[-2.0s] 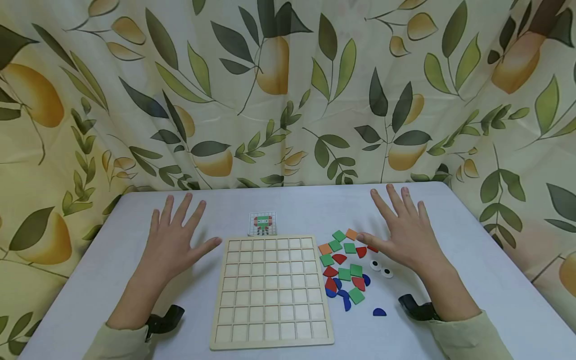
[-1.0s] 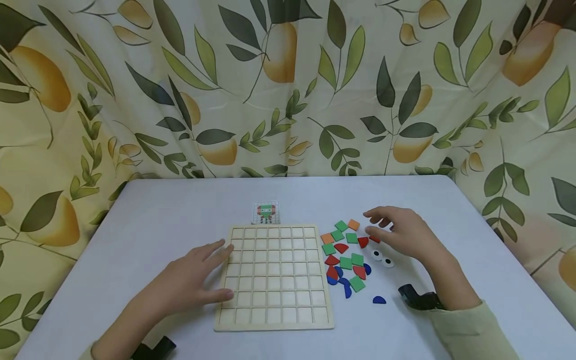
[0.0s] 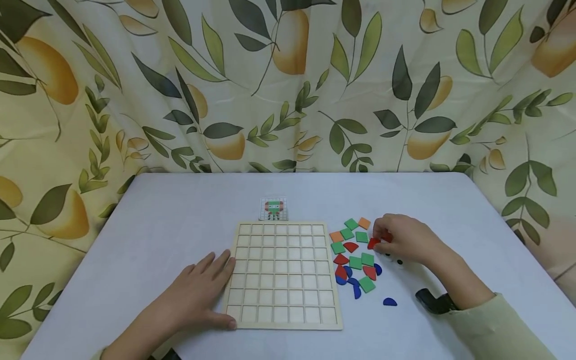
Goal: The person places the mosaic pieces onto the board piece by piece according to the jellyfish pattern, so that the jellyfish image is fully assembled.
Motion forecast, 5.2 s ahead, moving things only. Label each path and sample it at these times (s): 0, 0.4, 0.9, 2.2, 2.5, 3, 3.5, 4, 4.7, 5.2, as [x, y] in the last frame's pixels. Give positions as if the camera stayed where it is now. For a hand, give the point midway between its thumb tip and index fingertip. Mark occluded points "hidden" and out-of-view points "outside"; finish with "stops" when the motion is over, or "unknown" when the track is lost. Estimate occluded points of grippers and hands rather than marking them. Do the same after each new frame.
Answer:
red quarter-circle tile: [373, 243] [367, 235] [353, 233] [304, 236] [304, 240] stops
right hand: [383, 245] [379, 237] [364, 233] [312, 232] [311, 235] [311, 237] [310, 236] [309, 241] [312, 236] [332, 221]

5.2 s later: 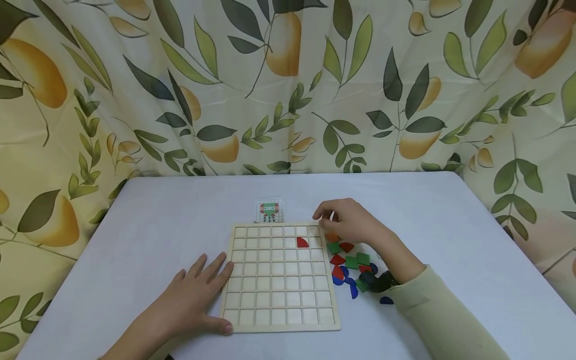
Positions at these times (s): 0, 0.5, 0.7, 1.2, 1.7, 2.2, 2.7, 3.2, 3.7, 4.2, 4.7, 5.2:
green square tile: [346, 223] [346, 223] [346, 223] [346, 225] [344, 225] [317, 223] [293, 231] [286, 240] stops
right hand: [327, 222] [349, 217] [353, 218] [357, 225] [354, 221] [327, 222] [303, 228] [297, 237] [299, 240] [299, 240] [333, 223] [366, 228]

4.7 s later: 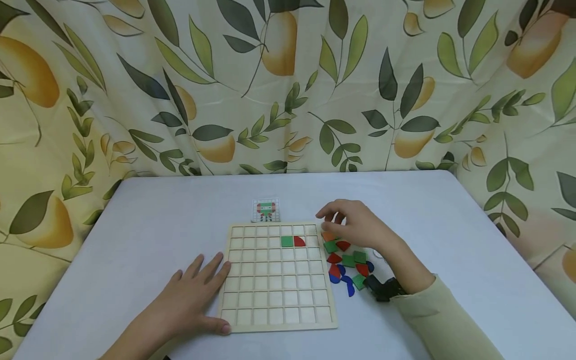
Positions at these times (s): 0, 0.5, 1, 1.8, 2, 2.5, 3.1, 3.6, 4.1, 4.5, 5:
green square tile: [354, 236] [354, 236] [354, 236] [353, 235] [347, 233] [324, 225] [292, 230] [275, 240] stops
right hand: [330, 222] [362, 226] [366, 234] [363, 234] [358, 231] [335, 223] [303, 229] [287, 238] [285, 239] [284, 241] [304, 229]

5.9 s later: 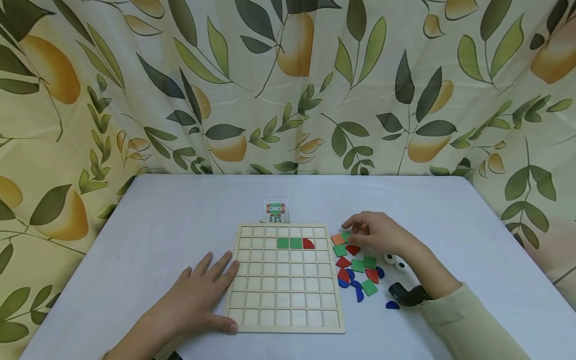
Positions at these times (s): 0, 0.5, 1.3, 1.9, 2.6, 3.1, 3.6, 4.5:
green square tile: [347, 236] [348, 240] [341, 235] [306, 231] [276, 234] [268, 240] stops
right hand: [355, 234] [356, 239] [350, 235] [314, 229] [287, 233] [279, 237] [277, 240] [288, 234]

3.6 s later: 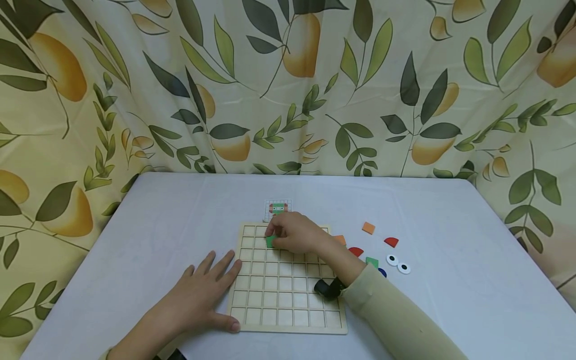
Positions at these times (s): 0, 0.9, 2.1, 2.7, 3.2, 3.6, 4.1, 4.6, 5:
red quarter-circle tile: [392, 242] [392, 242] [392, 242] [392, 242] [389, 239] [367, 232] [337, 228] [315, 230] [293, 233]
right hand: [280, 240] [291, 235] [367, 224] [395, 238] [394, 241] [374, 233] [344, 230] [323, 231] [302, 230]

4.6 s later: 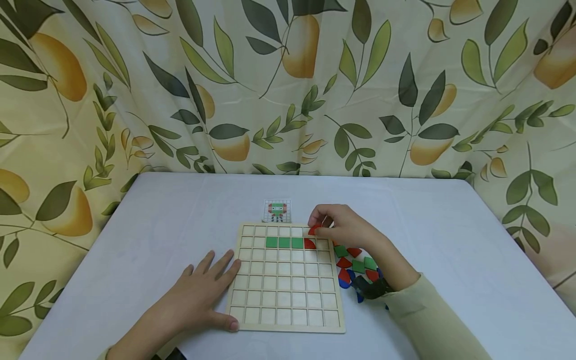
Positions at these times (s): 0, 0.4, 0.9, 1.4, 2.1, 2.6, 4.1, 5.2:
red quarter-circle tile: [314, 230] [291, 232] [266, 239] [258, 243] stops
right hand: [322, 230] [301, 230] [277, 235] [268, 240] [269, 241] [277, 238] [377, 222] [373, 224]

